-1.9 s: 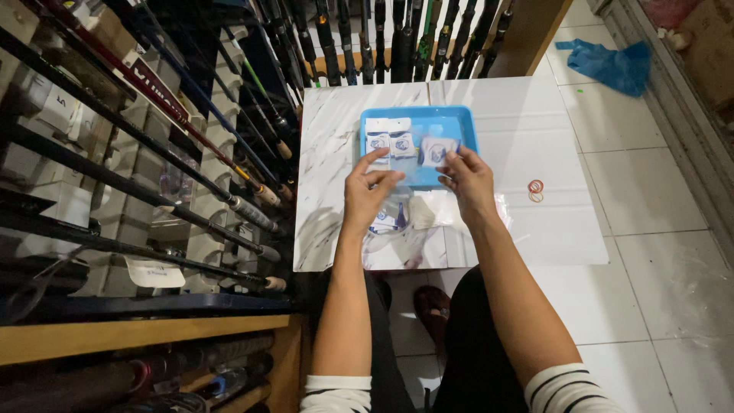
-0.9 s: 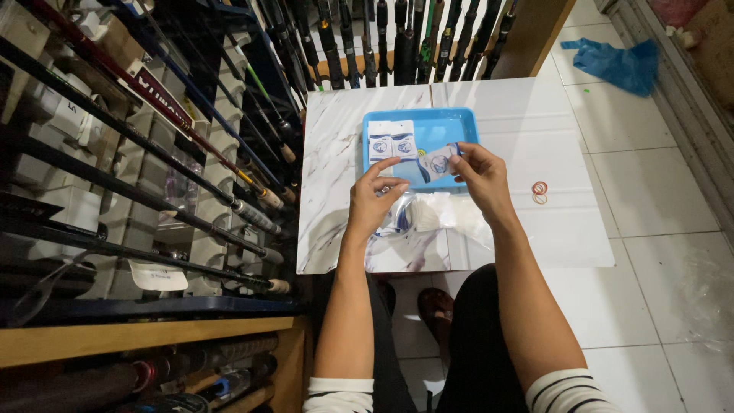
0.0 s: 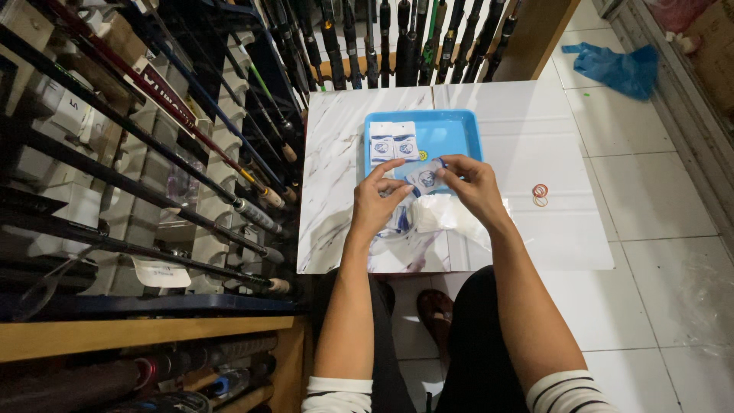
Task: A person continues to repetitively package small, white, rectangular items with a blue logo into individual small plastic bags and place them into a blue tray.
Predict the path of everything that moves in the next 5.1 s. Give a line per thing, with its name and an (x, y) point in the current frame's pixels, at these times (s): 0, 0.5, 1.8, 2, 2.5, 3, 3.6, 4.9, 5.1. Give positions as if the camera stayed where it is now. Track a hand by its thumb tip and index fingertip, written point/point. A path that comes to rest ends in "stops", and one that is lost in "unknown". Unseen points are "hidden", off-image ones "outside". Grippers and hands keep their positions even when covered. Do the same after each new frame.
white card with blue logo: (427, 178) (413, 180) (413, 208) (412, 211) (407, 220) (401, 228) (413, 201) (406, 136) (398, 133)
small clear plastic bag: (404, 177) (406, 183) (410, 211) (410, 212) (408, 218) (403, 224) (418, 203) (406, 144) (400, 140)
left hand: (411, 188)/(404, 159) (411, 188)/(405, 161) (411, 177)/(425, 204) (413, 181)/(425, 207) (416, 180)/(431, 206) (416, 185)/(430, 200) (417, 207)/(416, 185) (365, 166)/(363, 150) (366, 166)/(363, 151)
right hand: (435, 171)/(434, 159) (441, 156)/(424, 159) (421, 186)/(424, 175) (417, 187)/(420, 182) (414, 190)/(417, 186) (413, 192)/(414, 189) (447, 166)/(449, 151) (419, 136)/(420, 135) (414, 127)/(416, 128)

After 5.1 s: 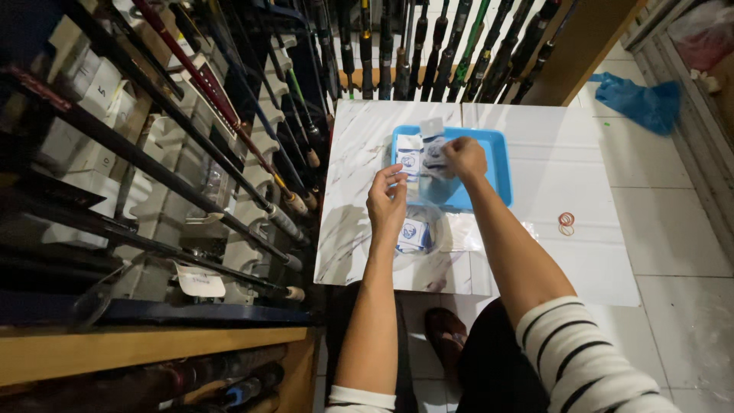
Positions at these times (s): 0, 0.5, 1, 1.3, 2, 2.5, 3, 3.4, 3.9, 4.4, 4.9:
small clear plastic bag: hidden hidden hidden hidden hidden hidden (497, 240) (499, 237) (450, 209) (396, 190) (395, 190)
left hand: (403, 183)/(402, 167) (403, 183)/(403, 167) (403, 185)/(403, 167) (404, 185)/(404, 168) (404, 186)/(404, 169) (406, 186)/(404, 170) (418, 203)/(418, 187) (430, 209)/(431, 188) (443, 213)/(444, 204) (396, 187)/(384, 178) (391, 185)/(373, 175)
right hand: (448, 146)/(449, 147) (446, 156)/(449, 152) (442, 157)/(457, 153) (430, 164)/(457, 157) (426, 176)/(445, 150) (492, 249)/(494, 235) (505, 257)/(504, 249) (512, 240)/(509, 237) (473, 211)/(470, 201) (421, 239)/(420, 224) (420, 245)/(419, 218)

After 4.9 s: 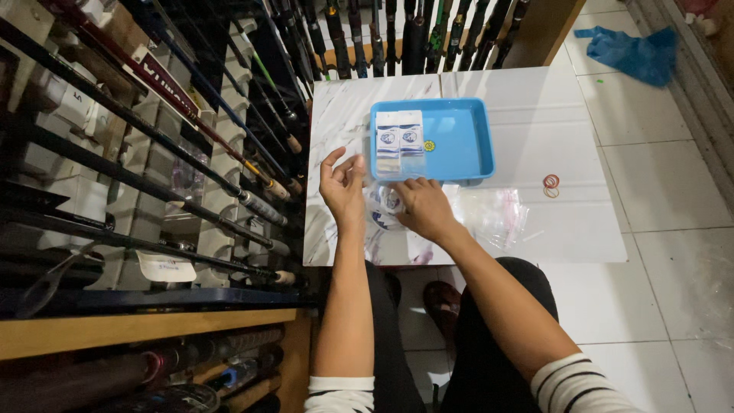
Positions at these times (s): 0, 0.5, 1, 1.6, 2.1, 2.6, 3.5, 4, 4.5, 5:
white card with blue logo: (391, 200) (422, 161) (425, 166) (427, 167) (427, 177) (430, 169) (430, 177) (428, 176) (430, 178) (425, 184)
small clear plastic bag: (365, 164) (391, 162) (396, 166) (398, 167) (399, 166) (401, 167) (402, 166) (400, 165) (403, 166) (405, 170)
left hand: (361, 160)/(343, 152) (394, 168)/(377, 145) (407, 180)/(390, 149) (406, 182)/(398, 153) (409, 182)/(396, 152) (408, 183)/(398, 153) (410, 183)/(401, 154) (407, 181)/(397, 152) (410, 182)/(400, 153) (409, 187)/(403, 156)
right hand: (399, 218)/(396, 191) (429, 185)/(429, 149) (438, 186)/(423, 150) (440, 186)/(428, 149) (441, 190)/(425, 156) (443, 186)/(431, 147) (443, 191)/(423, 160) (443, 189)/(424, 158) (445, 190)/(426, 160) (438, 196)/(418, 166)

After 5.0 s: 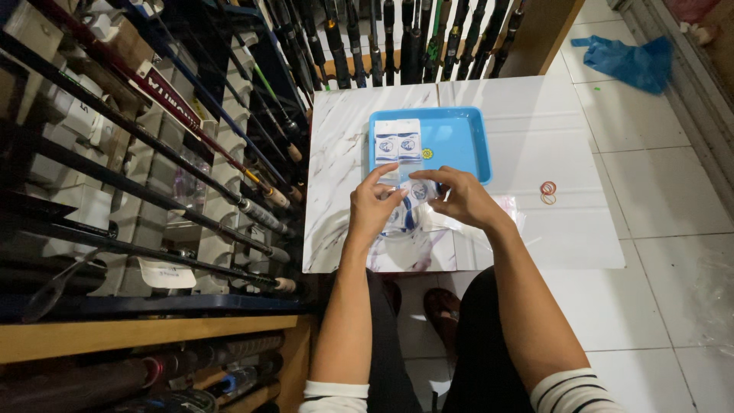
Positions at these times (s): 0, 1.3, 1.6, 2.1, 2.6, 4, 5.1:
white card with blue logo: (421, 192) (413, 185) (416, 187) (412, 206) (411, 210) (401, 222) (433, 138)
small clear plastic bag: (400, 178) (406, 186) (410, 188) (410, 208) (410, 210) (404, 219) (434, 144)
left hand: (405, 194)/(399, 164) (407, 193)/(400, 166) (412, 196)/(407, 169) (408, 181)/(429, 196) (419, 196)/(430, 204) (411, 180)/(430, 201) (372, 175)/(368, 159)
right hand: (433, 204)/(413, 174) (427, 175)/(425, 167) (426, 177)/(426, 171) (419, 187)/(422, 181) (419, 187)/(423, 181) (415, 189)/(420, 186) (445, 149)/(446, 137)

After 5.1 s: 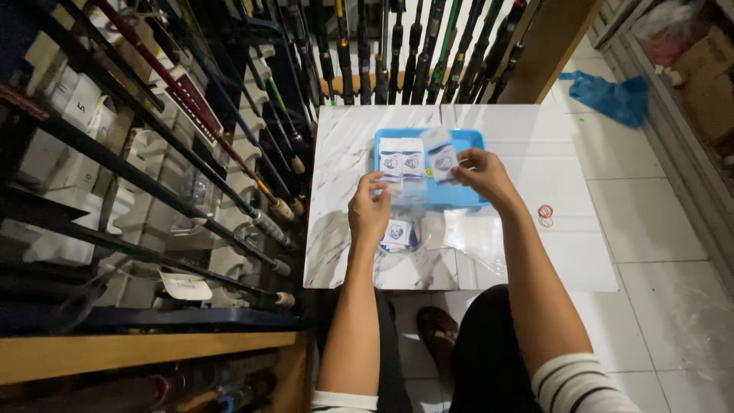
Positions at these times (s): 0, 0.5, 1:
white card with blue logo: (443, 159) (417, 157) (421, 162)
small clear plastic bag: (444, 165) (417, 165) (422, 170)
right hand: (455, 171)/(455, 159) (427, 166)/(433, 155) (436, 163)/(440, 158)

